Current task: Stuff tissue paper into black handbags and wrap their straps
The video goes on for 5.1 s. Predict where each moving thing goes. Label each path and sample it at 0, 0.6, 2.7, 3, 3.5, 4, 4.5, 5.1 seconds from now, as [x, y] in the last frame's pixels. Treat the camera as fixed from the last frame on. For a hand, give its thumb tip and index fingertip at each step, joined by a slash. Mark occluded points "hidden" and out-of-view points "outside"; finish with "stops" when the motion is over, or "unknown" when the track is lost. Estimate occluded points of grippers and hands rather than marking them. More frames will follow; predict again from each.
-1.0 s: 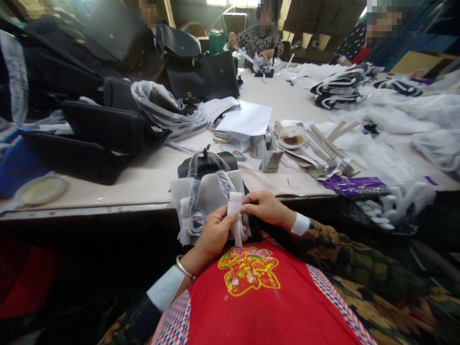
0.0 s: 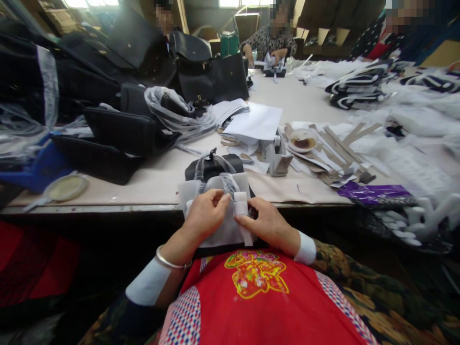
black handbag: [217, 203] [214, 201] [201, 239] [168, 217] [196, 203] [221, 214] [222, 211] [218, 211]
left hand: [230, 197]/[228, 198] [240, 196]/[239, 202] unknown
right hand: [238, 217]/[241, 210] [233, 218]/[239, 197] [221, 225]/[202, 202] [144, 243]/[150, 179] [204, 185]/[203, 175] [243, 188]/[243, 185] [237, 174]/[237, 168] [231, 181]/[232, 166]

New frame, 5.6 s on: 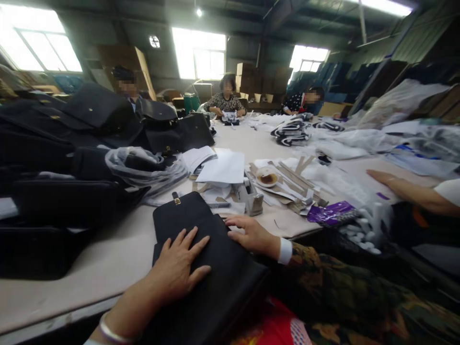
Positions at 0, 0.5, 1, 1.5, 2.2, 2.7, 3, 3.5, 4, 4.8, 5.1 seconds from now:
black handbag: [205, 268] [206, 277] [205, 257] [201, 243] stops
left hand: [207, 266]/[208, 237] [177, 217]/[174, 212] [209, 227]/[210, 218] [213, 186]/[211, 189] [200, 180]/[201, 180] stops
right hand: [229, 235]/[222, 228] [243, 234]/[239, 236] [237, 195]/[233, 193] [234, 179]/[235, 181] [218, 176]/[215, 177] [199, 178]/[200, 180] [201, 176]/[202, 179] [203, 177]/[202, 181] [198, 177]/[199, 180] [203, 179]/[201, 182] [203, 179]/[201, 182]

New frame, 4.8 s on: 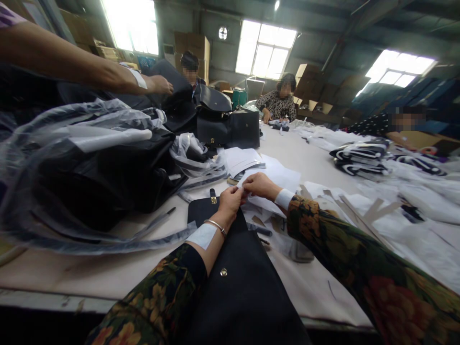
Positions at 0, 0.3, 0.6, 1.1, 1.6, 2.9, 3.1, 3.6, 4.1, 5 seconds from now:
white tissue paper sheet: [272, 177] [271, 177] [271, 177] [271, 177] [271, 178] [268, 187] [268, 184] [214, 185] [197, 222] [203, 221]
left hand: [245, 187]/[245, 188] [246, 187]/[245, 189] [244, 187]/[245, 189] [244, 188]/[245, 189] [243, 189]/[245, 189] [268, 194]/[258, 186] [257, 186]/[254, 188] [185, 180]/[189, 173] [175, 224]/[177, 218] [180, 222]/[182, 218]
right hand: [246, 188]/[242, 190] [246, 188]/[242, 190] [244, 188]/[242, 190] [244, 188]/[241, 190] [245, 189]/[242, 192] [255, 171]/[252, 173] [256, 176]/[253, 177] [268, 216]/[257, 189] [256, 189]/[253, 176] [242, 168]/[237, 168]

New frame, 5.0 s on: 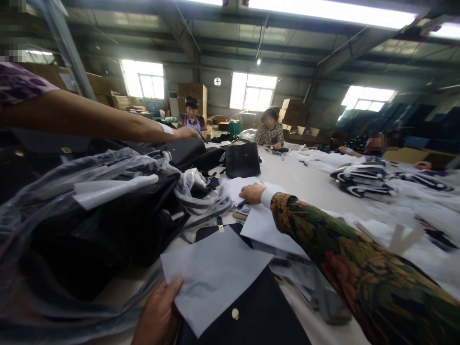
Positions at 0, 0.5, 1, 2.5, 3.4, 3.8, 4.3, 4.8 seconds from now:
white tissue paper sheet: [214, 276] [213, 276] hidden outside [244, 336] [252, 320] [246, 328] [242, 330]
small stack of white papers: [241, 190] [254, 189] [268, 197] stops
right hand: [248, 200]/[244, 200] [277, 195]/[269, 199] [287, 243]/[269, 223] outside outside/[248, 307] [282, 302]/[282, 283] [242, 324]/[236, 278] outside/[240, 284]

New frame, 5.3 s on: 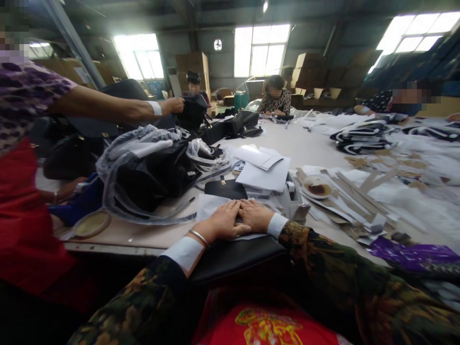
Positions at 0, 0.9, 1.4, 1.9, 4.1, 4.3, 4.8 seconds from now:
white foam tube: hidden hidden hidden hidden [428, 184] [256, 182] [220, 201]
right hand: [234, 225]/[232, 209] [249, 196]/[252, 201] [248, 192]/[249, 194] [228, 220]/[227, 204] outside [287, 198]/[289, 193] [241, 199]/[234, 200]

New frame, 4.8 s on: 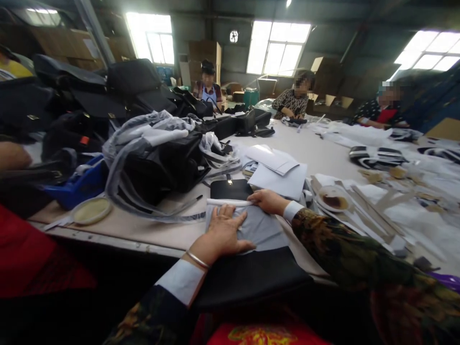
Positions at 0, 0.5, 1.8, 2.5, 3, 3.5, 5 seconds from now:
black handbag: [243, 257] [243, 257] [245, 258] [251, 263] [245, 258] [246, 257] [246, 262]
white tissue paper sheet: [247, 227] [247, 228] [246, 231] [237, 240] [233, 238] [231, 239] [229, 240]
left hand: [256, 249]/[246, 214] [256, 248]/[247, 214] [252, 247]/[248, 219] [248, 271]/[250, 259] [216, 243]/[212, 247] stops
right hand: [254, 203]/[246, 203] [251, 199]/[244, 200] [244, 213]/[243, 216] [238, 225]/[242, 223] [239, 222]/[247, 225] [240, 227]/[243, 225] [245, 226]/[242, 224]

